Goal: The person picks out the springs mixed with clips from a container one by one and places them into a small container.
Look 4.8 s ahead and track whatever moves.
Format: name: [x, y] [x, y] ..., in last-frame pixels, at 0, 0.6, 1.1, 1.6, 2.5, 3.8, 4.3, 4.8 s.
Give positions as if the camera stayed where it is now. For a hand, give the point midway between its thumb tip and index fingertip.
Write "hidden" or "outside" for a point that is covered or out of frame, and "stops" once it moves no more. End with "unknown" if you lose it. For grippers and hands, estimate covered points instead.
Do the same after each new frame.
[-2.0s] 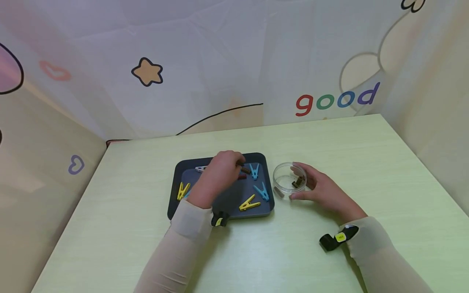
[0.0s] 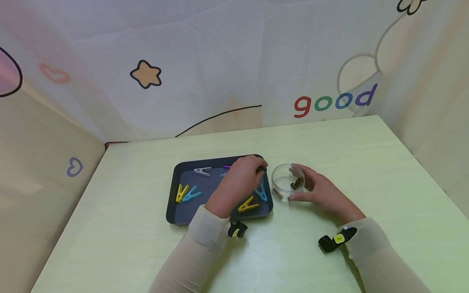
dark metal spring: [262, 168] [268, 170] [274, 173] [278, 175] [282, 181] [290, 186] stops
left hand: [266, 168] [272, 169] [276, 171] [280, 174] [284, 180] [282, 180] [279, 176] [273, 173]

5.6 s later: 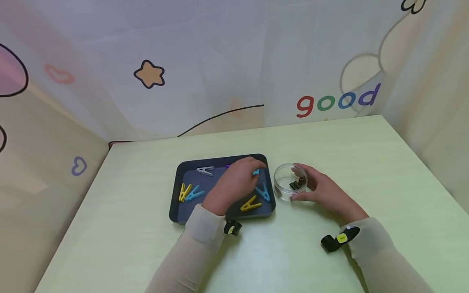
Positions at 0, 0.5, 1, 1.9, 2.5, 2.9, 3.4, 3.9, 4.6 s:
left hand: [263, 170] [257, 169] [254, 169] [252, 166] [250, 170] [250, 169] [250, 171] [250, 172] [249, 175]

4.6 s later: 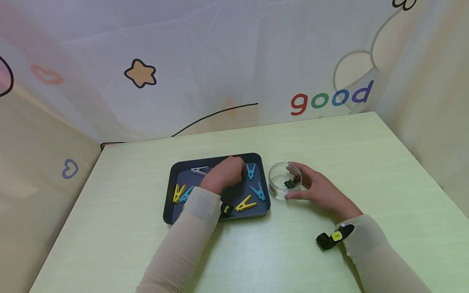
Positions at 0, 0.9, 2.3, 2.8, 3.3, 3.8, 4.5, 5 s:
left hand: [243, 174] [243, 175] [246, 172] [247, 172] [248, 172] [249, 172] [253, 172] [255, 172]

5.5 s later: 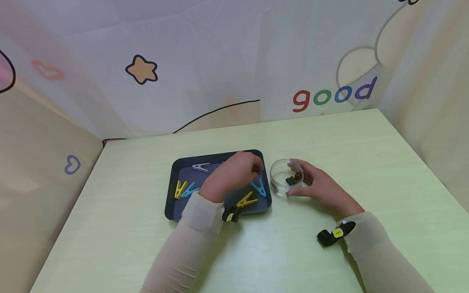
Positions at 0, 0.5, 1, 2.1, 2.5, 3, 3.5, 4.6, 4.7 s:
reddish-brown spring: [256, 168] [259, 168] [262, 168] [268, 168] [270, 168] [274, 168] [276, 168] [279, 171] [279, 171]
left hand: [260, 171] [264, 171] [267, 170] [273, 171] [276, 171] [278, 170] [280, 169] [283, 172] [283, 172]

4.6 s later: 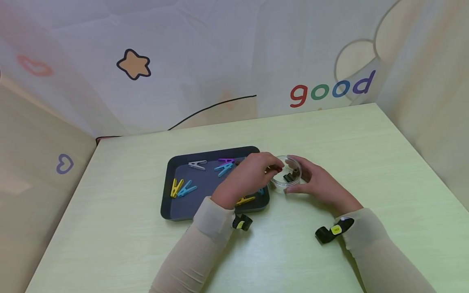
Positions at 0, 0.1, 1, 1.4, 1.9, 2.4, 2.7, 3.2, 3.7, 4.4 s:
left hand: [281, 169] [281, 170] [281, 170] [280, 169] [278, 168] [275, 165] [274, 163] [270, 161] [266, 158] [261, 155]

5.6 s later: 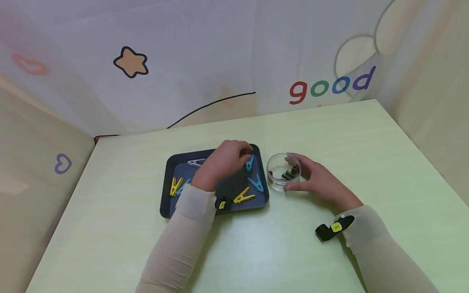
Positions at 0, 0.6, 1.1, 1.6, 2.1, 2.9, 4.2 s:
left hand: [253, 154] [252, 154] [251, 154] [251, 156] [249, 157] [247, 158] [243, 166]

